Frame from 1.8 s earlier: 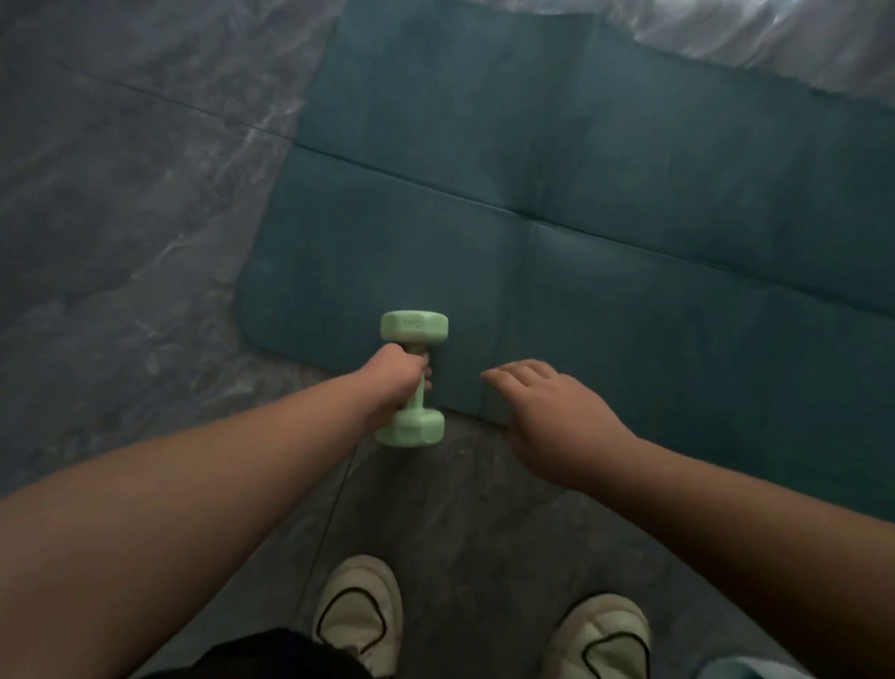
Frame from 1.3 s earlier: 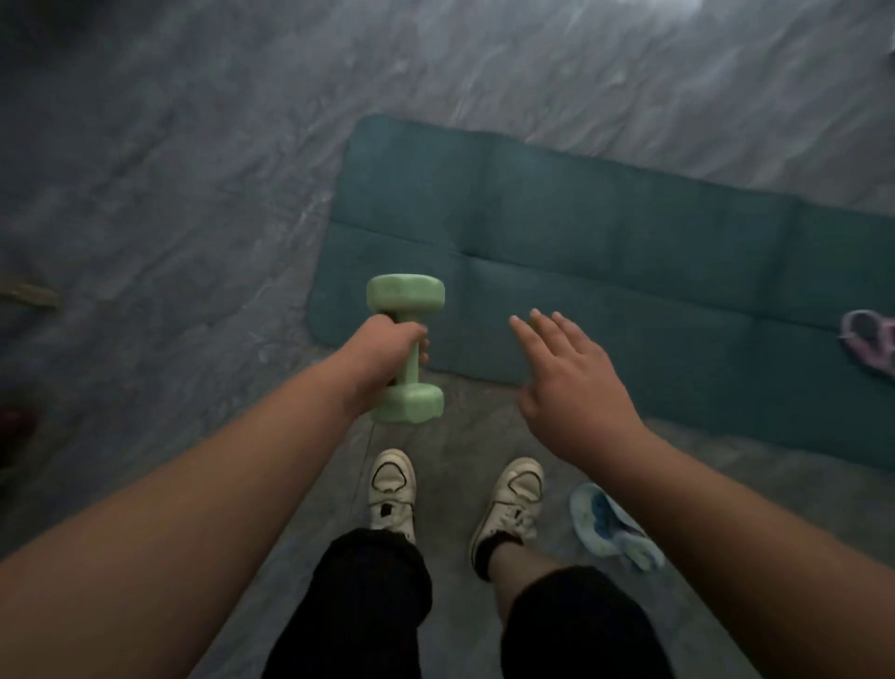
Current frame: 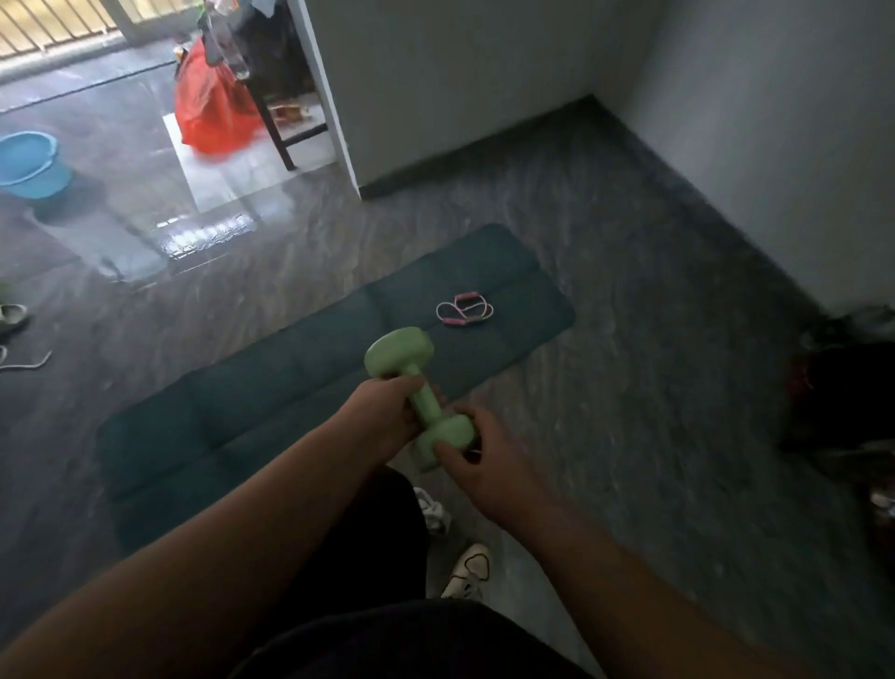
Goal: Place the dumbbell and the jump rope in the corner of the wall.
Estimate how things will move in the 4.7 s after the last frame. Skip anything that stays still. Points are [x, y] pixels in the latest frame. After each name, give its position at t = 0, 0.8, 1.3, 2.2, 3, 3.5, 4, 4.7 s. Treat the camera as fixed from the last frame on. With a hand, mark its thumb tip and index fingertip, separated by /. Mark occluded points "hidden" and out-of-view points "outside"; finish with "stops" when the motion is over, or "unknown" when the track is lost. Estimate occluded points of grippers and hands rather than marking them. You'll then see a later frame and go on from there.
light green dumbbell: [421, 398] [443, 247] [445, 311] [438, 300] [543, 86] [743, 55] [831, 25] [798, 11]
pink jump rope: [466, 309] [466, 309] [466, 309] [471, 276] [637, 104] [855, 76] outside outside
left hand: [423, 384]/[431, 387] [441, 246]/[444, 239] [446, 305]/[446, 309] [438, 295]/[440, 296] [550, 72]/[555, 73] [752, 47]/[759, 46] [837, 18]/[848, 13] [805, 2]/[803, 7]
right hand: [437, 446]/[449, 415] [467, 259]/[468, 250] [480, 304]/[476, 294] [481, 272]/[478, 271] [642, 67]/[639, 71] [888, 43]/[883, 40] outside outside

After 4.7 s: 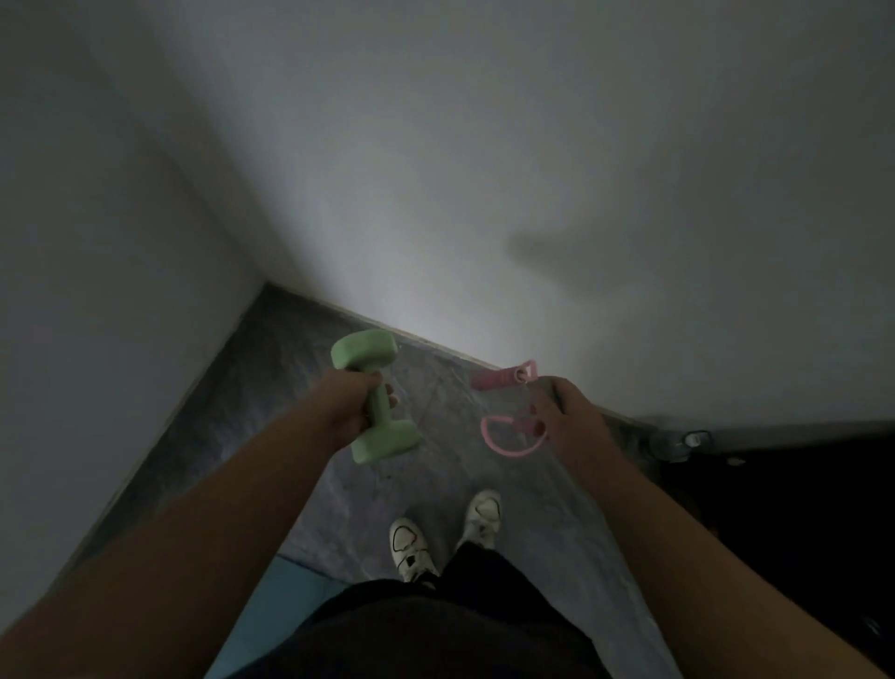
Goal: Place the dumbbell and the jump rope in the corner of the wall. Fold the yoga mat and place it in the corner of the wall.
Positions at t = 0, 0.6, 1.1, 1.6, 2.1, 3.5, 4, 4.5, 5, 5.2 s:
light green dumbbell: [375, 398] [405, 351] [409, 364] [411, 362] [424, 362] stops
pink jump rope: [515, 403] [487, 349] [453, 369] [467, 383] [473, 388] stops
left hand: [375, 383]/[379, 375] [406, 344]/[410, 346] [412, 355]/[408, 359] [413, 354]/[407, 359] [425, 355]/[420, 365] [343, 276]/[344, 243] [226, 278]/[181, 227] outside unknown
right hand: [535, 389]/[529, 400] [498, 347]/[497, 361] [460, 371]/[458, 369] [484, 387]/[483, 381] [489, 397]/[489, 388] [433, 273]/[444, 246] [352, 221]/[351, 193] [269, 543]/[200, 505] outside unknown

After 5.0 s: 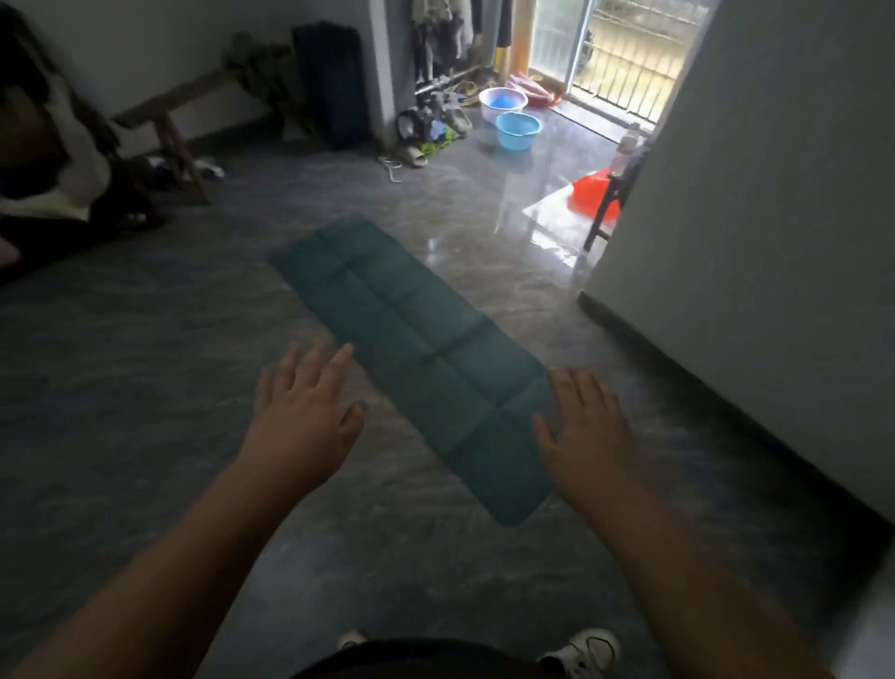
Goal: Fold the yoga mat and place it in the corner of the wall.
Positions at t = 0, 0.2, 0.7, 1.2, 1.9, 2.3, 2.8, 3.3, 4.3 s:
teal and green yoga mat: [413, 350] [413, 350] [413, 350] [413, 350] [413, 350] [413, 350] [413, 350] [413, 350] [454, 369]
left hand: [361, 400]/[346, 343] [191, 416]/[170, 350] [90, 324]/[65, 280] [154, 217]/[144, 185] [288, 203]/[309, 181] [374, 247]/[394, 226] [430, 349]/[448, 331] [424, 419]/[443, 405] [406, 385]/[424, 385]
right hand: [538, 414]/[556, 379] [368, 398]/[397, 355] [233, 310]/[252, 273] [254, 214]/[268, 190] [317, 231]/[354, 227] [410, 293]/[444, 286] [459, 374]/[481, 369] [438, 449]/[455, 432] [457, 432]/[458, 420]

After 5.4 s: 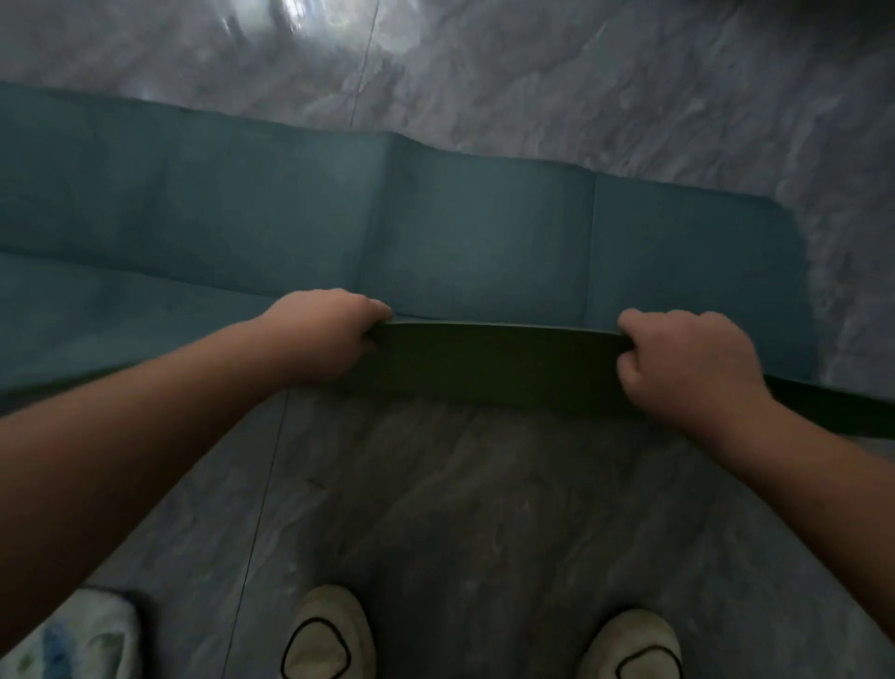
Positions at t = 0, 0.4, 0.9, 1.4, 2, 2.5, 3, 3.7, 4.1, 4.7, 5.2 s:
teal and green yoga mat: [392, 287] [426, 244] [457, 222] [459, 235] [460, 229] [520, 240] [520, 240] [590, 253] [588, 259] [500, 247] [335, 223]
left hand: [374, 341]/[390, 322] [411, 188]/[417, 175] [455, 201]/[466, 138] [467, 292]/[464, 253] [466, 299]/[464, 258] [521, 342]/[543, 290] [573, 366]/[590, 319] [586, 368]/[607, 317] [585, 375]/[617, 328] [524, 357]/[554, 304] [443, 229]/[469, 254]
right hand: [631, 350]/[643, 349] [673, 228]/[670, 213] [615, 267]/[625, 211] [579, 321]/[591, 277] [578, 320]/[591, 279] [655, 371]/[671, 336] [716, 353]/[725, 358] [740, 347]/[753, 339] [790, 366]/[794, 379] [760, 309]/[749, 310] [546, 330]/[540, 281]

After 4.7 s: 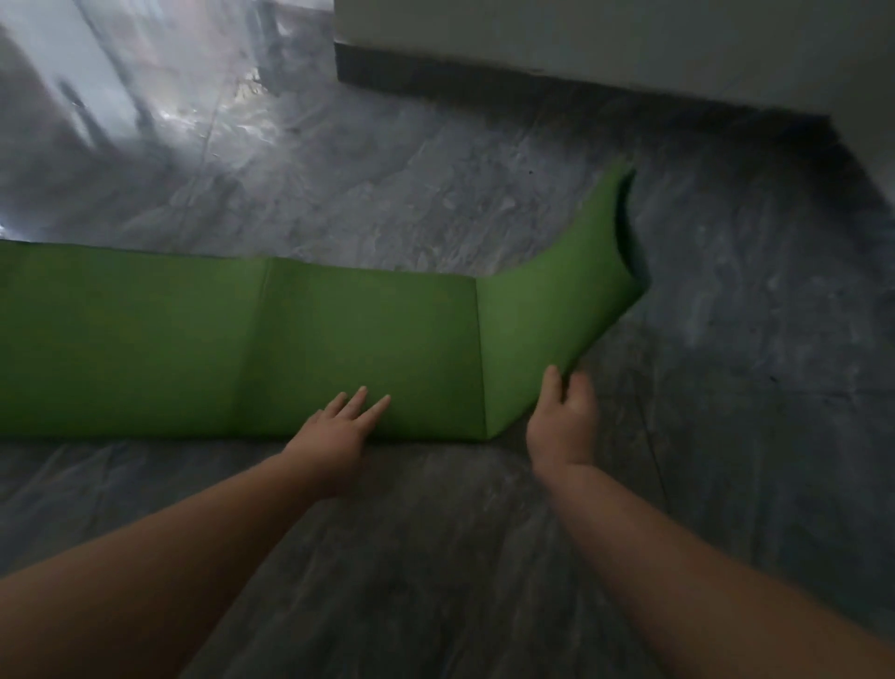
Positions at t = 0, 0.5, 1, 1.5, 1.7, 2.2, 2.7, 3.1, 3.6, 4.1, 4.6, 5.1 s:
teal and green yoga mat: [287, 350] [86, 348] [132, 343] [166, 341] [164, 341] [178, 345] [141, 348] [92, 347] [46, 327] outside outside outside
left hand: [366, 450]/[390, 389] [234, 336]/[276, 355] [247, 401]/[246, 357] [282, 445]/[275, 392] [288, 434]/[277, 391] [300, 452]/[276, 393] [283, 441]/[280, 397] [276, 419]/[262, 413] [203, 378]/[201, 394] [98, 326]/[124, 328] [25, 321]/[10, 343] [92, 369]/[60, 254]
right hand: [554, 372]/[551, 373] [373, 421]/[363, 371] [362, 469]/[342, 406] [366, 449]/[352, 416] [439, 411]/[451, 386] [468, 409]/[482, 396] [476, 421]/[492, 395] [345, 468]/[327, 416] [291, 427]/[308, 390] [92, 287]/[155, 314] outside/[96, 281] [49, 263]/[154, 258]

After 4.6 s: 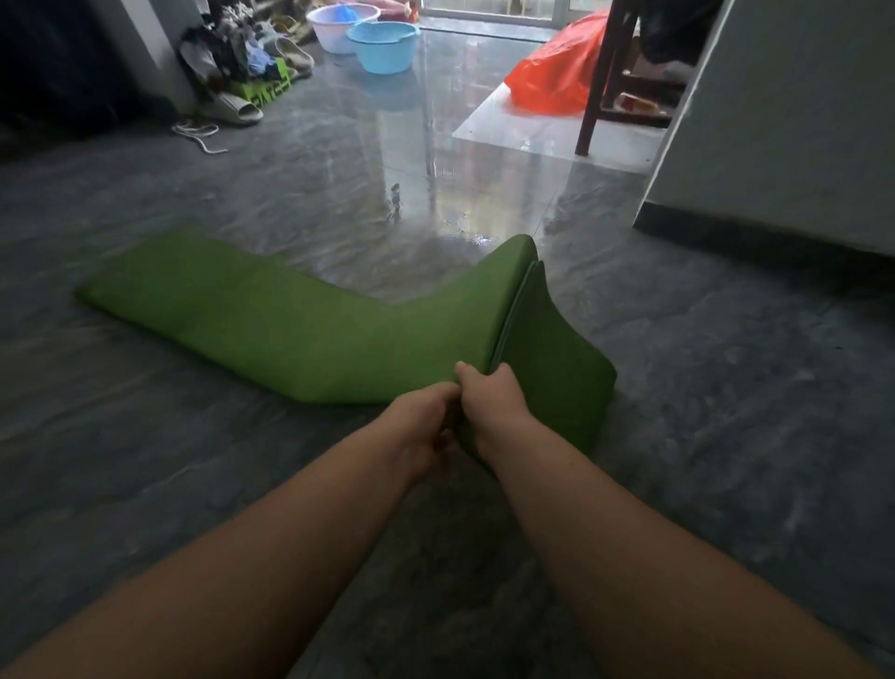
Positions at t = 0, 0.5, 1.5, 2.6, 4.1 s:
teal and green yoga mat: [378, 347] [395, 342] [640, 493] [619, 499] [655, 510]
left hand: [467, 392]/[468, 408] [479, 433]/[497, 353] [820, 678]/[876, 608] [674, 643]/[716, 561] [781, 667]/[786, 583]
right hand: [452, 360]/[483, 367] [502, 362]/[525, 362] outside outside outside

